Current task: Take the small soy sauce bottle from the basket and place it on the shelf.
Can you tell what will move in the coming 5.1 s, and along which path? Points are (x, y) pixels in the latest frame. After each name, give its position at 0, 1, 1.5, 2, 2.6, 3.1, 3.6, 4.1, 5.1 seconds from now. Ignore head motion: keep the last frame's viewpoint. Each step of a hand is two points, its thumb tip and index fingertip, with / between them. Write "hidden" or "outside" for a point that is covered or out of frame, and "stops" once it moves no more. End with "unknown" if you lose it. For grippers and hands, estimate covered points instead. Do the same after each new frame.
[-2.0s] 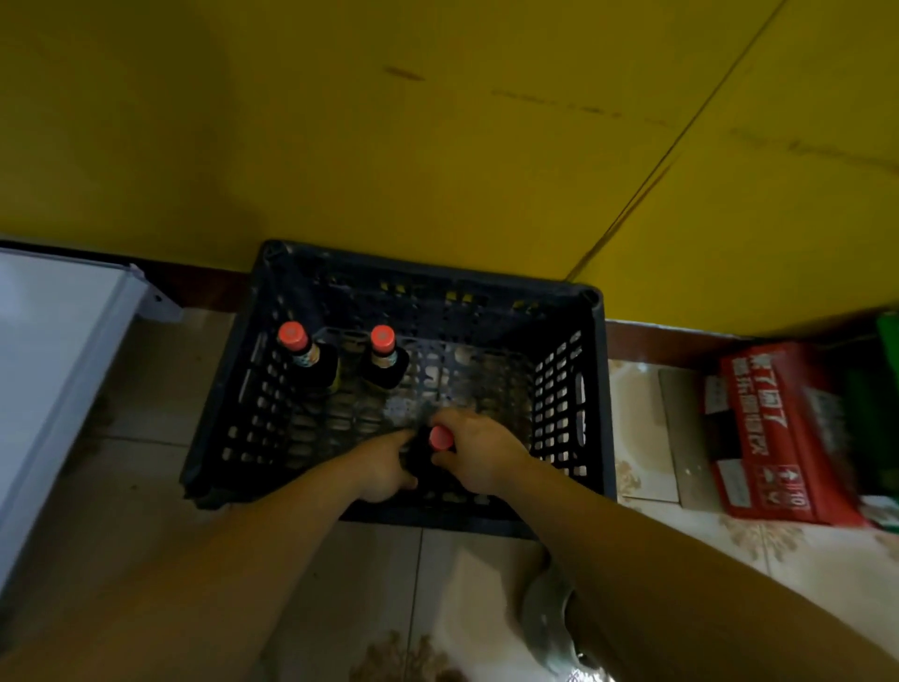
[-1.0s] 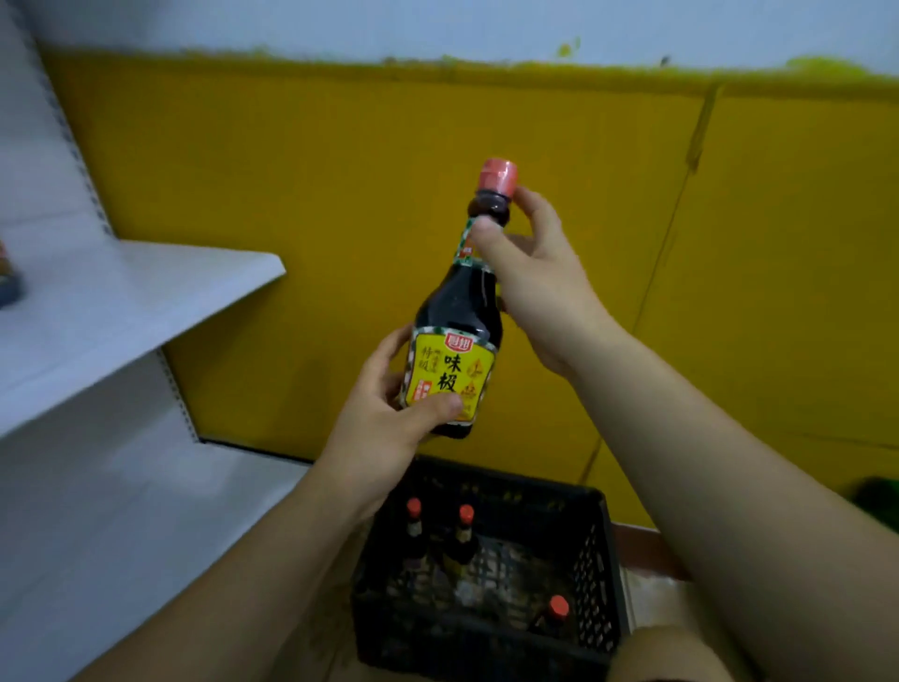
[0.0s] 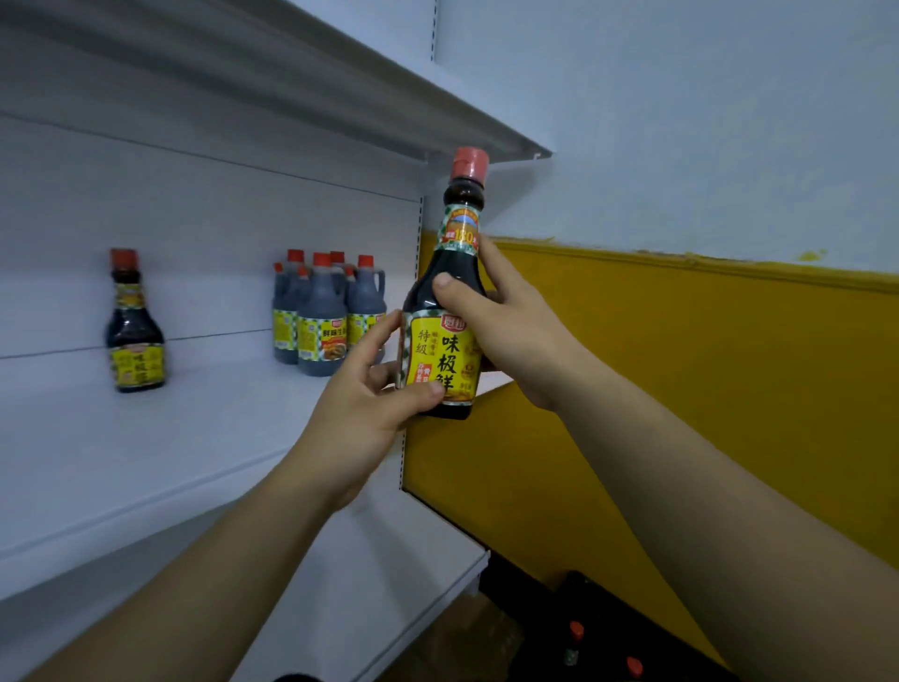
small soy sauce bottle with red cap and yellow label: (448, 298) (175, 373) (167, 357) (201, 325) (185, 321) stops
left hand: (445, 385)/(408, 309) (187, 460)/(144, 394) (173, 432)/(112, 384) (177, 428)/(139, 412) (178, 429)/(142, 411) (178, 431)/(140, 414) (221, 424)/(175, 407) (452, 437)/(434, 399) outside
right hand: (431, 276)/(452, 224) (152, 390)/(166, 296) (150, 376)/(164, 324) (188, 342)/(199, 310) (176, 334)/(190, 302) (163, 330)/(202, 302) (231, 357)/(251, 335) (450, 368)/(467, 347) outside

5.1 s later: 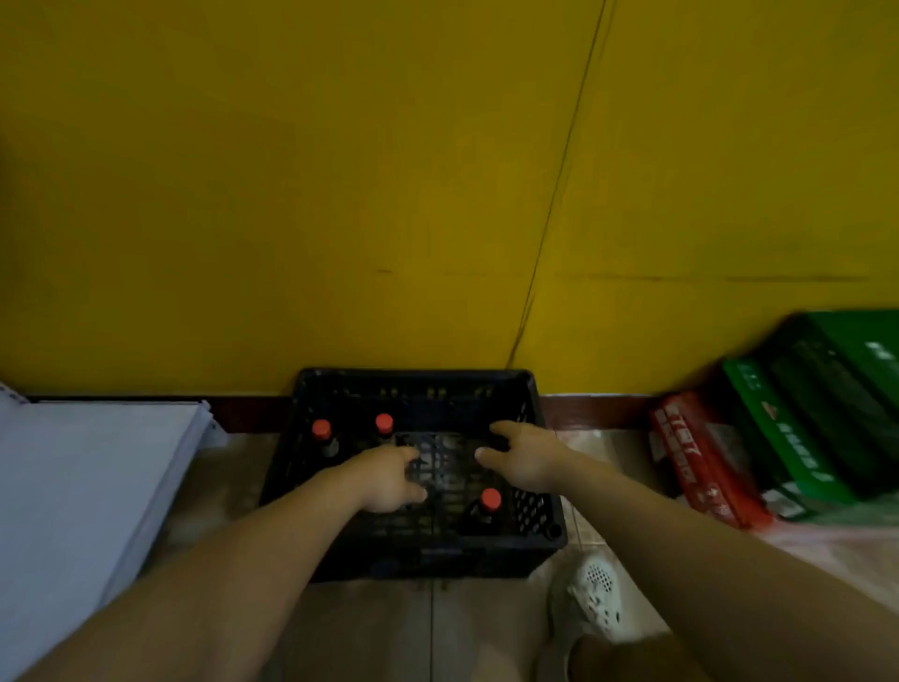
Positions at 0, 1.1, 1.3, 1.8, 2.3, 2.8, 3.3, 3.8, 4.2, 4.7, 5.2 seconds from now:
small soy sauce bottle with red cap and yellow label: (483, 516) (425, 377) (337, 272) hidden hidden hidden hidden hidden hidden hidden hidden
left hand: (430, 487)/(417, 443) (433, 452)/(409, 371) (344, 390)/(299, 282) unknown
right hand: (474, 446)/(491, 419) (449, 286)/(456, 268) (387, 62)/(393, 56) unknown

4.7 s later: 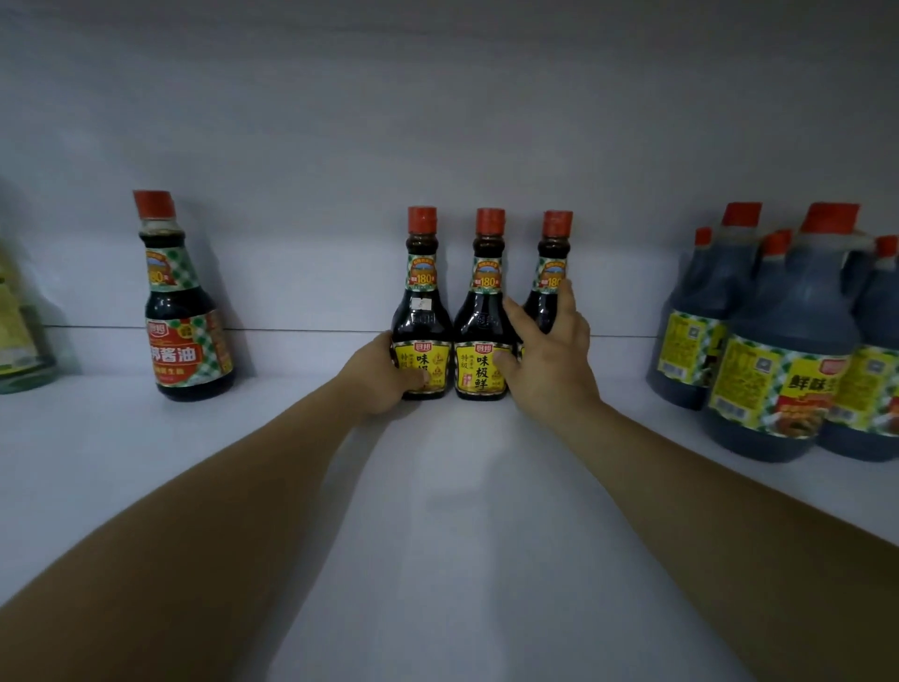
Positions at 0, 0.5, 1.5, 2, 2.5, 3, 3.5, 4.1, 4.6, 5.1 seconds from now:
small soy sauce bottle with red cap and yellow label: (420, 316) (416, 315) hidden hidden hidden hidden hidden (391, 332) stops
left hand: (426, 374)/(416, 345) (443, 395)/(434, 334) unknown
right hand: (498, 346)/(507, 292) (531, 337)/(561, 264) unknown

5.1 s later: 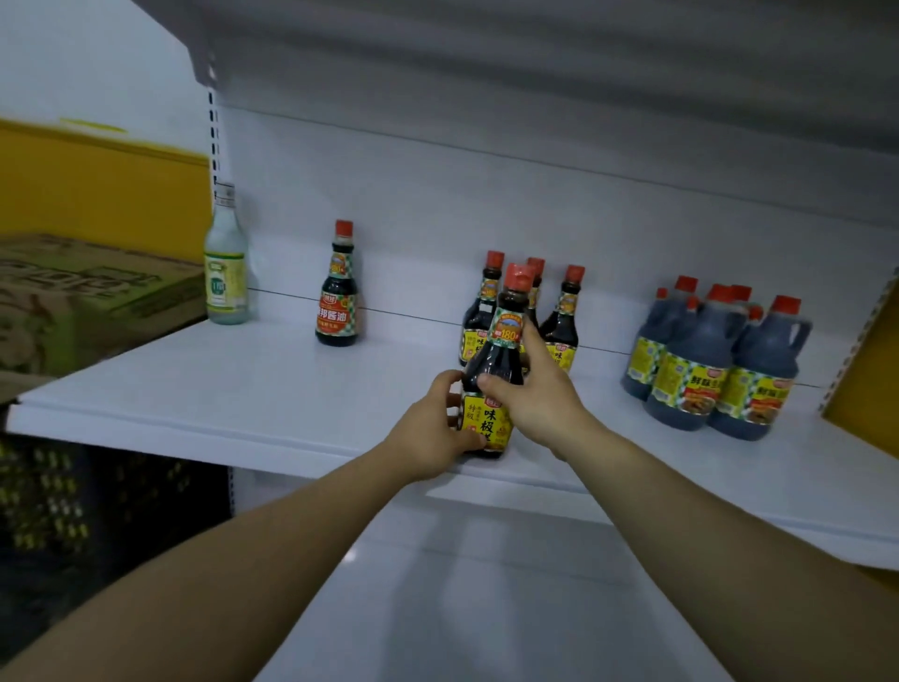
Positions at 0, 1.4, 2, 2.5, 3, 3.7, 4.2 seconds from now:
small soy sauce bottle with red cap and yellow label: (496, 371) (484, 324) stops
left hand: (485, 440)/(470, 374) (490, 379)/(473, 353) (485, 381)/(478, 358) (494, 382)/(479, 340) (717, 506)/(692, 428) outside outside
right hand: (477, 376)/(513, 306) (473, 330)/(492, 307) (475, 293)/(477, 297) (527, 305)/(535, 306) (758, 423)/(779, 419) outside outside

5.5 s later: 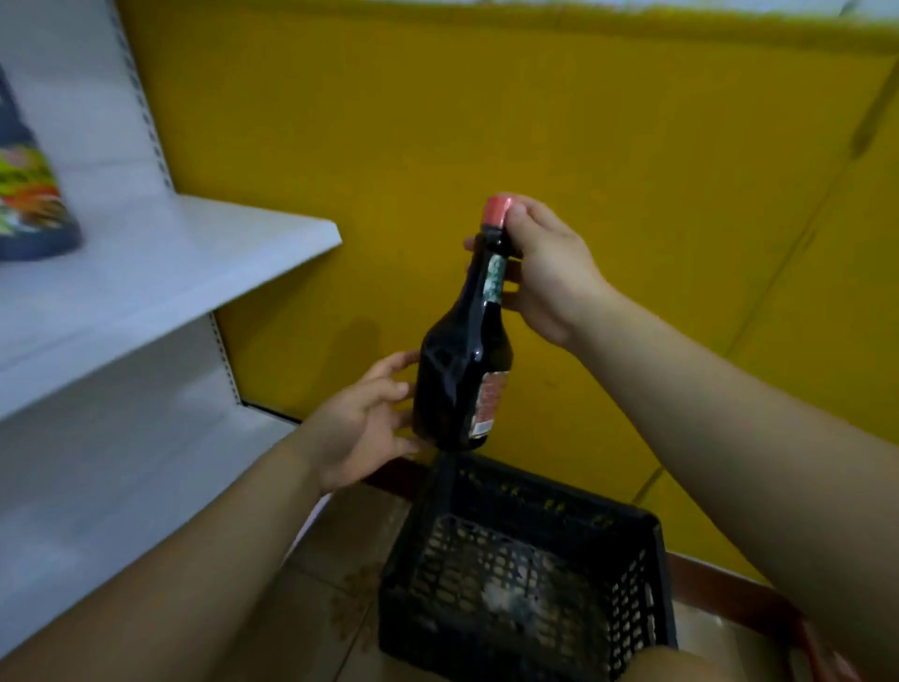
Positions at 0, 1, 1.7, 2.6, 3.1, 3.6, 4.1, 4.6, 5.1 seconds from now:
small soy sauce bottle with red cap and yellow label: (468, 345) hidden hidden outside outside outside outside stops

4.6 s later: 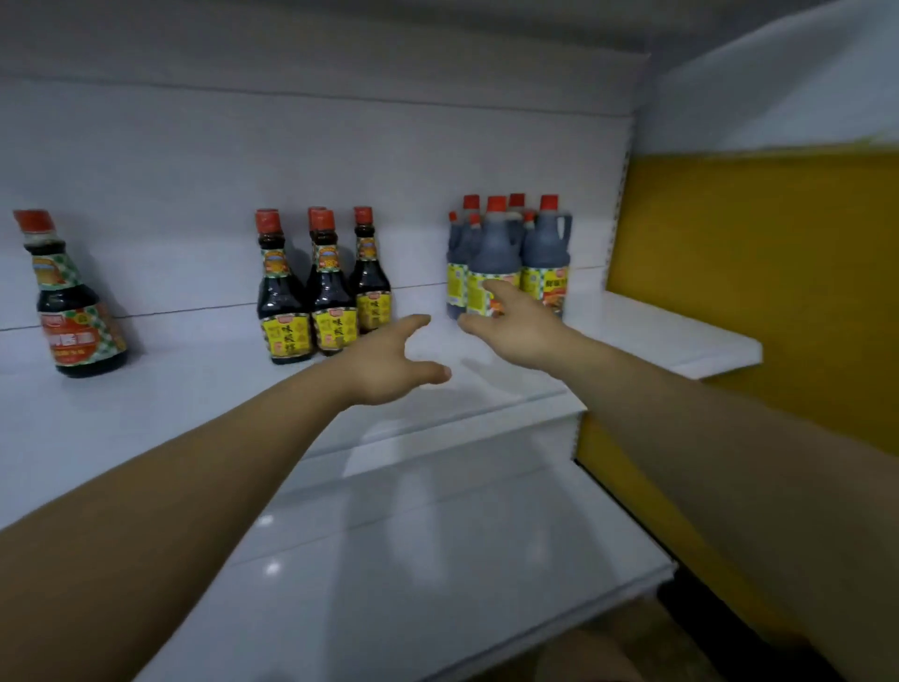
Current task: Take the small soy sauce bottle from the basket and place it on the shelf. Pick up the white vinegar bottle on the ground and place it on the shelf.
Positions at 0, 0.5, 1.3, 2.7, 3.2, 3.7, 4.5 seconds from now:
left hand: (452, 364)/(430, 309) outside/(884, 520) (605, 425)/(588, 357) unknown
right hand: (457, 311)/(473, 281) outside (638, 315)/(657, 277) unknown

